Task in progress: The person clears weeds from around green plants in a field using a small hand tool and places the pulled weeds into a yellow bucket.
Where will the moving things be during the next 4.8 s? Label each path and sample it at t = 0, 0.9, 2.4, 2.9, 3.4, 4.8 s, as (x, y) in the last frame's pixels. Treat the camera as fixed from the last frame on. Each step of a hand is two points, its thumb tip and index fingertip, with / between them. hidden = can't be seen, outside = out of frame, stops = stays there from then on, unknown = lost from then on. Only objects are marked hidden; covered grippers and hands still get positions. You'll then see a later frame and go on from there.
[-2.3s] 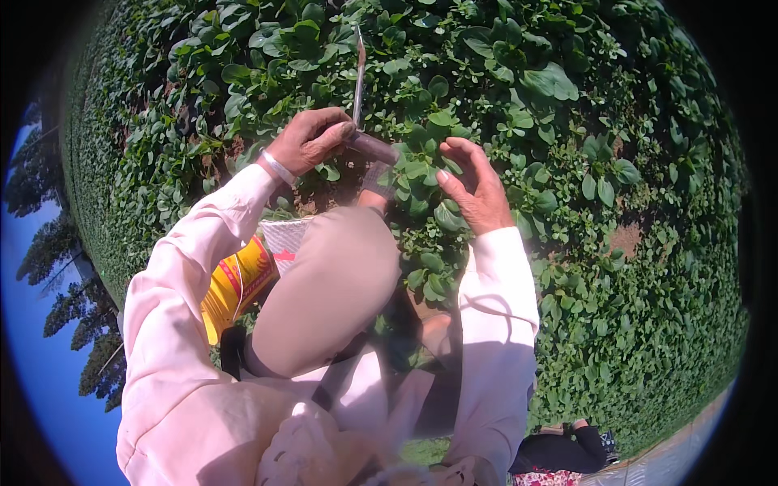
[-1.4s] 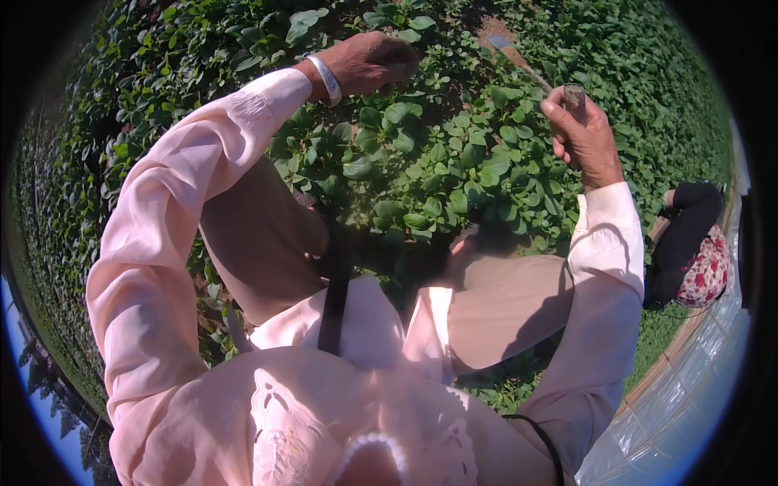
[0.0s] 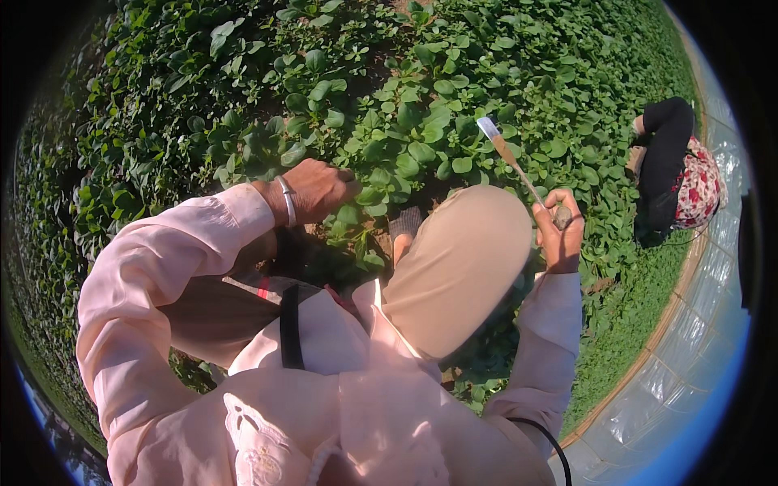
small metal hand weeding tool: (525, 180) (485, 186) (465, 183) (469, 205) (460, 218) (476, 244)
left hand: (335, 198)/(347, 190) (475, 215)/(487, 212) (455, 148)/(453, 140) (459, 163)/(457, 153) (459, 167)/(454, 149) (460, 202)/(465, 195)
right hand: (536, 205)/(545, 207) (486, 225)/(491, 228) (460, 193)/(467, 195) (465, 214)/(471, 217) (457, 238)/(465, 239) (472, 256)/(476, 259)

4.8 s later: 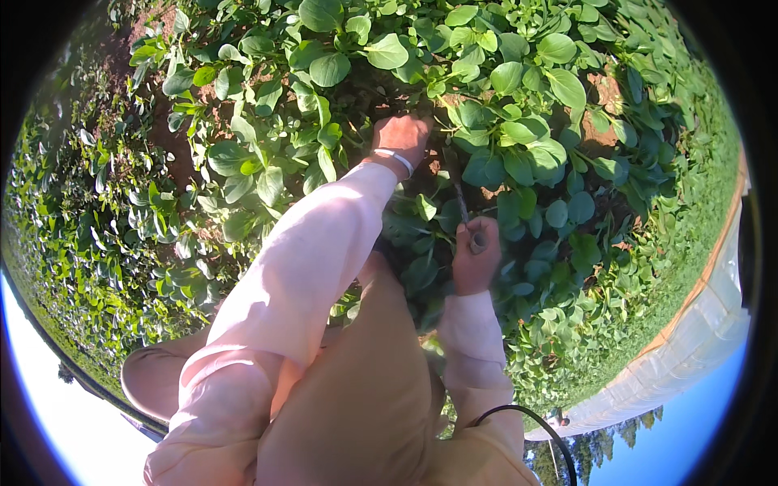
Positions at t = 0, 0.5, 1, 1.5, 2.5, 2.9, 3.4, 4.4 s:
small metal hand weeding tool: (462, 204) (422, 204) (406, 183) (422, 177) (410, 193) (394, 178) (386, 155) (391, 153)
bunch of leafy weeds: hidden (347, 90) (326, 109) (324, 94) (341, 90) (342, 95) (320, 72) (313, 75)
left hand: (420, 141)/(422, 125) (355, 103)/(347, 87) (315, 128)/(319, 105) (360, 128)/(377, 122) (345, 88)/(358, 63) (335, 101)/(335, 84) (328, 84)/(326, 70) (328, 79)/(321, 63)
right hand: (462, 226)/(471, 228) (443, 257)/(450, 256) (424, 227)/(434, 227) (436, 221)/(444, 223) (418, 220)/(428, 219) (402, 197)/(413, 193) (386, 167)/(397, 168) (400, 176)/(412, 175)

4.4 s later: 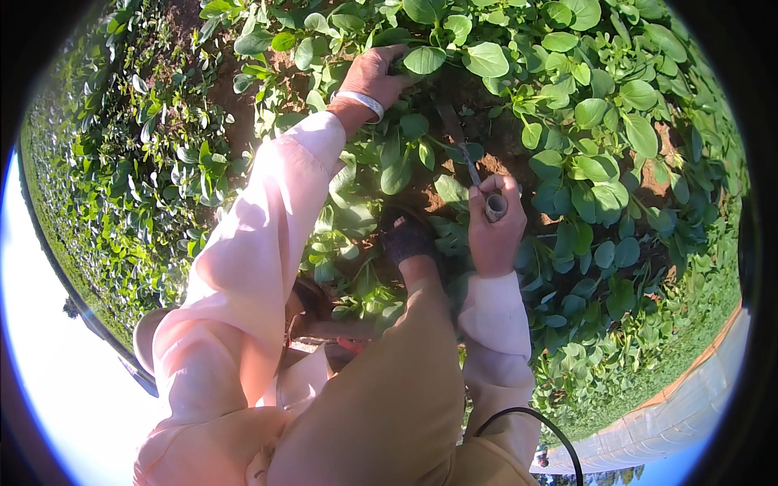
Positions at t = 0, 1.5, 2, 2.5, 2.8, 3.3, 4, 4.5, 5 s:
small metal hand weeding tool: (469, 164) (451, 192) (457, 199) (454, 199) (440, 204) (422, 200) (419, 193) (426, 210) (430, 209)
bunch of leafy weeds: (401, 68) (405, 125) (417, 120) (382, 144) (364, 138) (379, 138) (361, 138) (372, 140) (382, 150)
left hand: (416, 75)/(410, 57) (405, 143)/(390, 137) (426, 138)/(403, 128) (383, 131)/(357, 122) (361, 138)/(344, 127) (380, 155)/(362, 138) (360, 153)/(347, 135) (374, 161)/(356, 144) (370, 175)/(364, 155)
right hand: (474, 189)/(485, 190) (466, 243)/(463, 218) (475, 248)/(472, 225) (473, 241)/(473, 233) (457, 241)/(456, 231) (436, 230)/(439, 218) (430, 216)/(436, 210) (438, 242)/(441, 232) (438, 234)/(442, 229)

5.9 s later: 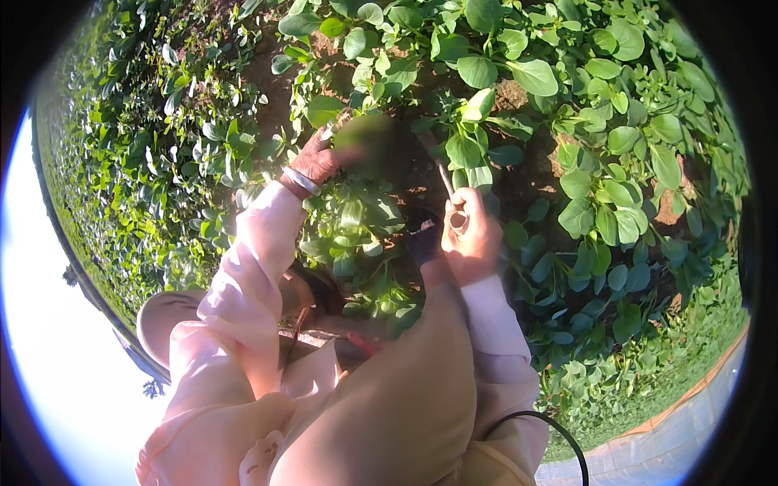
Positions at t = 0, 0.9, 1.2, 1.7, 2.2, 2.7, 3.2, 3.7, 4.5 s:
small metal hand weeding tool: (445, 179) (462, 151) (463, 148) (464, 146) (458, 120) (447, 106) (442, 106) (439, 90) (446, 97)
bunch of leafy weeds: (367, 136) (387, 123) (429, 121) (429, 94) (382, 109) (421, 99) (408, 71) (401, 76) (402, 65)
left hand: (362, 146)/(370, 126) (373, 122)/(382, 102) (397, 111)/(424, 85) (401, 103)/(410, 70) (383, 130)/(373, 108) (410, 84)/(418, 71) (409, 39)/(411, 33) (418, 25)/(411, 25) (407, 24)/(399, 27)
right hand: (452, 212)/(459, 203) (467, 189)/(476, 181) (462, 170)/(469, 159) (464, 173)/(474, 166) (466, 148)/(476, 147) (441, 118)/(452, 113) (440, 128)/(451, 123) (439, 110)/(449, 106) (448, 128)/(457, 121)

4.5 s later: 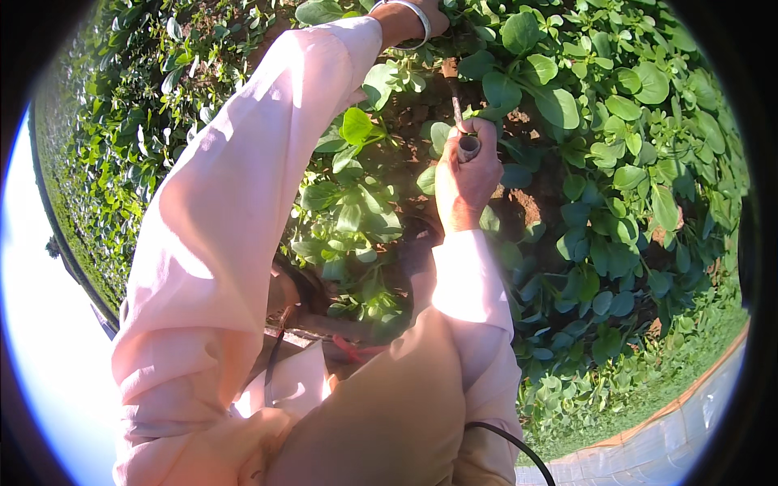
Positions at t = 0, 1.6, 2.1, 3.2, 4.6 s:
small metal hand weeding tool: (457, 109) (491, 145) (383, 154) (376, 148) (391, 98)
bunch of leafy weeds: (411, 68) (299, 65) (220, 126) hidden hidden
left hand: (421, 26)/(412, 28) (263, 60)/(286, 58) (209, 145)/(216, 125) (325, 152)/(325, 116) (324, 131)/(329, 114)
right hand: (455, 142)/(466, 136) (502, 182)/(507, 179) (413, 179)/(412, 170) (394, 177)/(387, 159) (406, 130)/(406, 118)

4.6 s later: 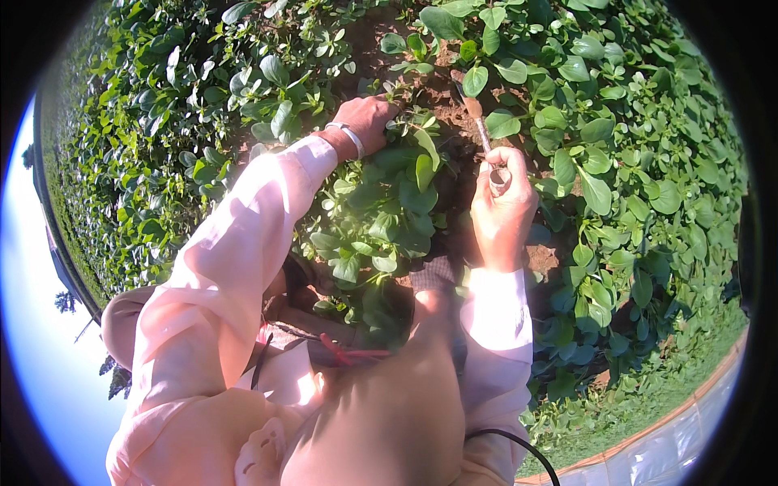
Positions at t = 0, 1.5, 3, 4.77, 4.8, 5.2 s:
small metal hand weeding tool: (483, 136) (516, 105) (482, 122) (475, 98) (476, 100) (489, 124)
bunch of leafy weeds: (404, 112) (414, 124) (340, 104) (410, 64) (410, 65) (374, 8)
left hand: (382, 130)/(393, 115) (387, 141)/(405, 118) (322, 124)/(330, 103) (429, 19)/(452, 7) (427, 17)/(450, 6) (340, 16)/outside
right hand: (482, 170)/(490, 161) (511, 130)/(520, 123) (472, 136)/(486, 120) (474, 121)/(481, 113) (476, 124)/(482, 117) (493, 157)/(498, 155)

